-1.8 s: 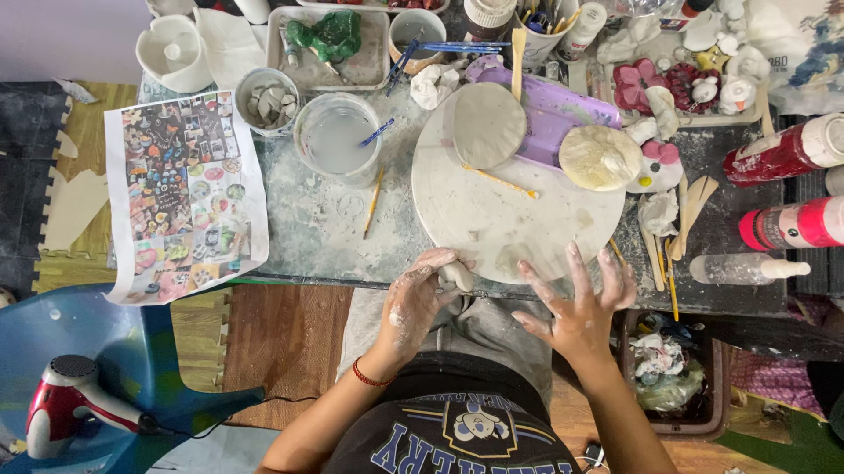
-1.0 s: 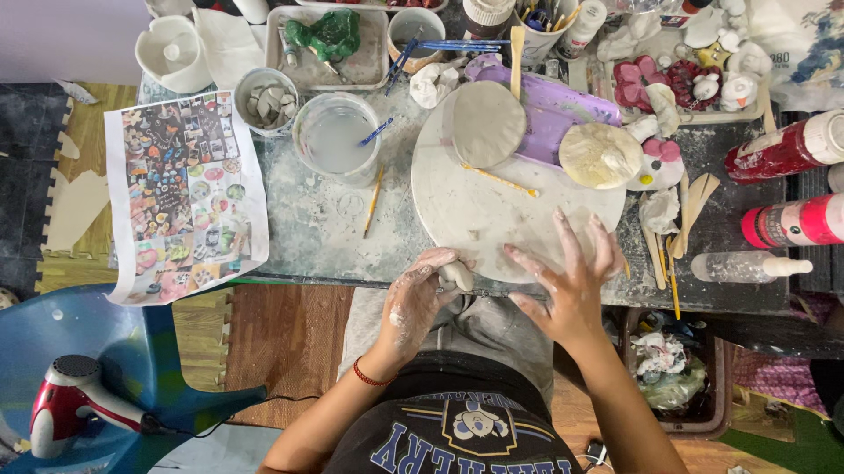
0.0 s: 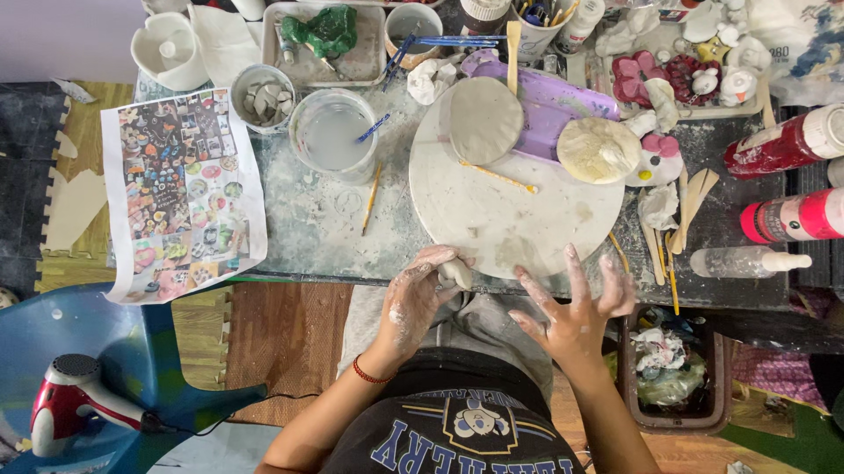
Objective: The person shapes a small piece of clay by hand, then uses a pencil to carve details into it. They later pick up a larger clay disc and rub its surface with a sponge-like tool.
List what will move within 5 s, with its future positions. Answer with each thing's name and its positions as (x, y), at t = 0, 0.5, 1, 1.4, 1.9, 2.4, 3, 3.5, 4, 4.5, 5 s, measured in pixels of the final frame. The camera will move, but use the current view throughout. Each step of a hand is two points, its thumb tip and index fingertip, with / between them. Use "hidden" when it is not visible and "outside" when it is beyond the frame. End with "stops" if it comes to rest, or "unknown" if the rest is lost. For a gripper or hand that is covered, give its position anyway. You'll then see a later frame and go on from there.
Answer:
small grey clay piece with keychain: (455, 273) (456, 274) (457, 274) (458, 273) (331, 261) (325, 269) (373, 307) (472, 257) (503, 201) (503, 203) (513, 247)
thin yellow pencil-like brush: (371, 200) (371, 200) (371, 200) (371, 200) (371, 200) (365, 191) (473, 234) (585, 278) (567, 304) (570, 297) (653, 313)
left hand: (416, 267)/(453, 257) (419, 264)/(455, 258) (418, 265)/(454, 257) (423, 264)/(457, 258) (301, 273)/(308, 233) (327, 285)/(293, 235) (380, 329)/(331, 252) (475, 279)/(435, 196) (510, 223)/(481, 155) (510, 227)/(484, 161) (521, 278)/(474, 194)
right hand: (509, 315)/(520, 275) (516, 314)/(526, 279) (516, 310)/(532, 278) (527, 317)/(543, 288) (391, 265)/(402, 255) (371, 228)/(360, 215) (372, 230)/(368, 213) (582, 276)/(592, 272) (552, 294)/(573, 291) (559, 289)/(574, 285) (651, 321)/(657, 306)

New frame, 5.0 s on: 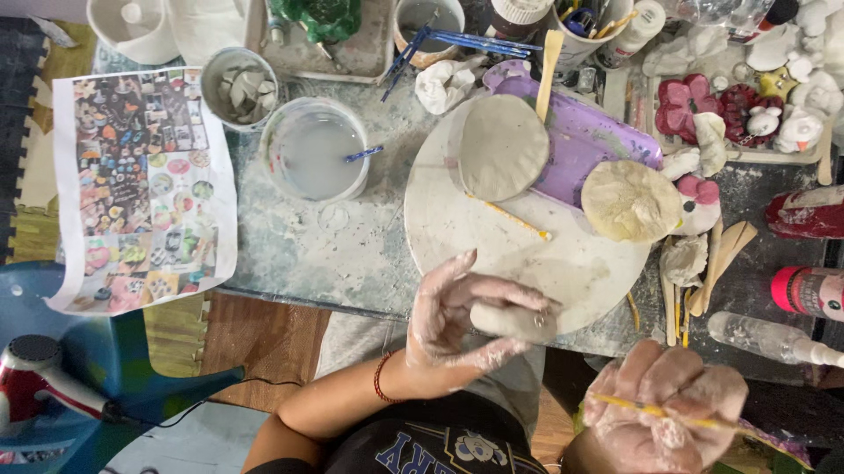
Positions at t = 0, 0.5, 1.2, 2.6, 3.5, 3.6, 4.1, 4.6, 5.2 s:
small grey clay piece with keychain: (512, 321) (508, 391) (510, 396) (514, 395) (525, 388) (526, 388) (529, 385) (530, 391) (526, 405)
thin yellow pencil-like brush: (673, 416) (597, 448) (593, 448) (584, 448) (613, 461) (614, 461) (626, 465) (595, 463) (593, 456)
left hand: (517, 350)/(470, 255) (509, 412)/(469, 334) (499, 423)/(482, 361) (505, 424)/(496, 371) (524, 422)/(514, 341) (525, 422)/(515, 342) (523, 420)/(521, 334) (527, 421)/(513, 343) (524, 425)/(509, 378)
right hand: (669, 426)/(679, 406) (626, 473)/(608, 426) (600, 469)/(595, 428) (589, 465)/(589, 430) outside/(622, 437) outside/(622, 438) (640, 465)/(613, 425) (593, 470)/(609, 449) (567, 438)/(603, 442)

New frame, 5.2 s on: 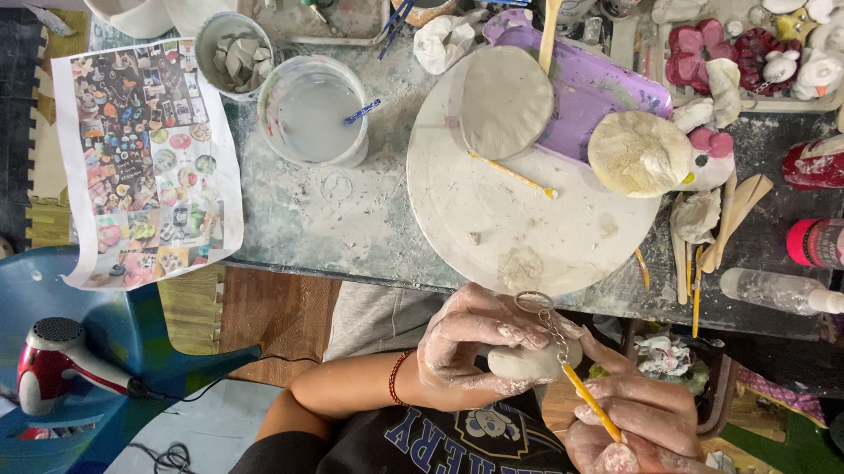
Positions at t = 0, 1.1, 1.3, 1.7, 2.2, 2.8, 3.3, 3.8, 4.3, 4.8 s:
small grey clay piece with keychain: (533, 361) (535, 339) (540, 350) (528, 338) (522, 310) (500, 362) (458, 305) (465, 303) (476, 315) (499, 356)
thin yellow pencil-like brush: (601, 415) (648, 333) (614, 326) (676, 325) (696, 431) (712, 405) (602, 282) (586, 279) (581, 275) (663, 412)
left hand: (531, 382)/(515, 333) (519, 370)/(520, 271) (519, 382)/(533, 280) (512, 373)/(526, 285) (511, 335)/(523, 281) (496, 376)/(483, 361) (452, 332)/(441, 268) (445, 323)/(471, 256) (448, 334)/(493, 270) (468, 369)/(531, 319)
right hand: (575, 399)/(611, 401) (582, 361)/(622, 338) (565, 358)/(597, 341) (604, 344)/(655, 332) (579, 399)/(623, 422) (708, 404)/(682, 358) (586, 275)/(605, 273) (562, 269)/(582, 272) (564, 268)/(581, 267) (664, 424)/(670, 387)

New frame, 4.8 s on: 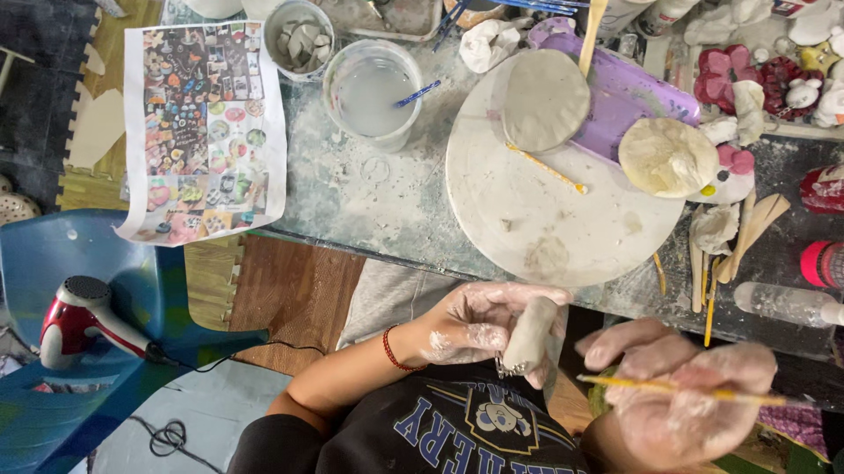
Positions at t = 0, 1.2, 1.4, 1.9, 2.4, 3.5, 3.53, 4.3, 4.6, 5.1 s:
small grey clay piece with keychain: (529, 334) (540, 344) (539, 344) (540, 350) (540, 352) (543, 363) (542, 365) (549, 370) (537, 354) (522, 365)
thin yellow pencil-like brush: (686, 390) (669, 421) (669, 421) (676, 432) (674, 434) (680, 423) (680, 423) (695, 408) (715, 426) (572, 433)
left hand: (501, 342)/(560, 304) (515, 354)/(563, 312) (512, 353)/(559, 314) (514, 359)/(562, 316) (517, 362)/(559, 318) (518, 377)/(564, 332) (518, 378)/(564, 333) (526, 386)/(565, 338) (524, 382)/(517, 329) (517, 386)/(472, 333)
right hand: (687, 400)/(692, 368) (646, 401)/(677, 391) (654, 395)/(684, 394) (661, 414)/(680, 404) (648, 409)/(675, 400) (663, 401)/(688, 397) (663, 402)/(689, 397) (684, 392)/(702, 382) (717, 449)/(714, 403) (562, 434)/(587, 419)

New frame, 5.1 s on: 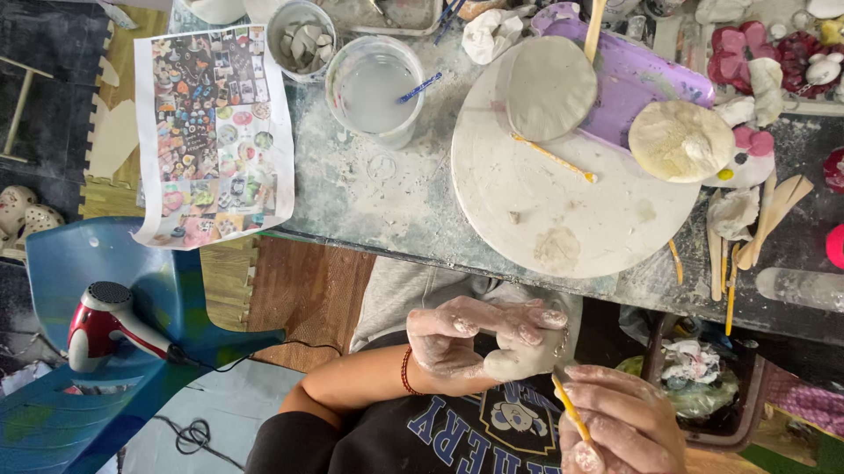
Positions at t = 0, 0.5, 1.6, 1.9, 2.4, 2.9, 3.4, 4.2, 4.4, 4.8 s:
small grey clay piece with keychain: (525, 357) (521, 360) (521, 360) (517, 357) (517, 295) outside outside outside outside outside
thin yellow pencil-like brush: (579, 424) (574, 420) (575, 419) (580, 415) (649, 385) outside outside outside outside outside
left hand: (522, 378)/(472, 326) (519, 388)/(470, 349) (515, 387)/(488, 361) (512, 386)/(480, 356) (516, 310)/(488, 268) outside (724, 19)/outside outside (799, 4)/outside outside
right hand: (570, 425)/(595, 410) (573, 425)/(594, 409) (570, 419)/(593, 407) (575, 418)/(597, 425) (635, 371)/(664, 376) outside outside (814, 86)/outside (768, 83)/outside (804, 63)/outside

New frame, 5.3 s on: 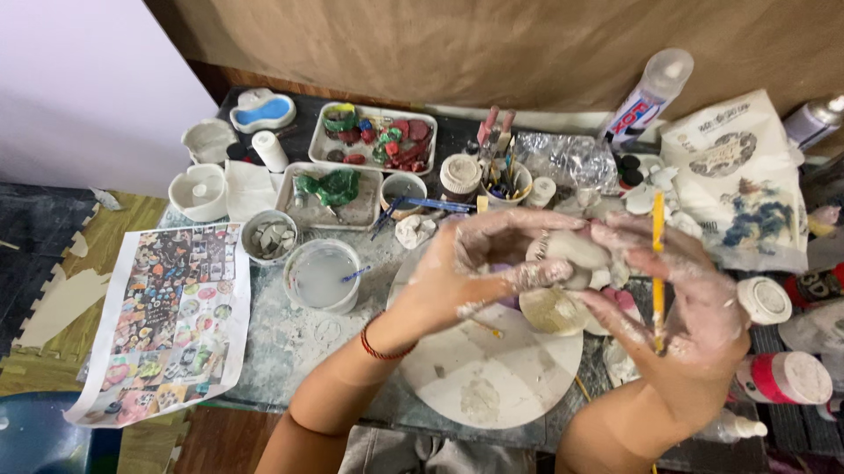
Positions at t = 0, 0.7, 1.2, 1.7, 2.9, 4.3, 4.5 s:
small grey clay piece with keychain: (572, 254) (575, 304) (583, 310) (589, 307) (598, 317) (595, 309) (595, 309)
thin yellow pencil-like brush: (658, 273) (565, 406) (539, 432) (633, 412) (689, 407) (697, 390) (703, 387)
left hand: (556, 277)/(574, 223) (546, 321)/(574, 292) (553, 326)/(580, 267) (569, 334)/(604, 298) (581, 341)/(611, 305) (569, 332)/(609, 293) (555, 325)/(610, 293)
right hand: (573, 302)/(620, 245) (552, 408)/(564, 402) (532, 433)/(535, 422) (633, 413)/(633, 399) (693, 399)/(714, 394) (688, 378)/(707, 380) (694, 370)/(709, 377)

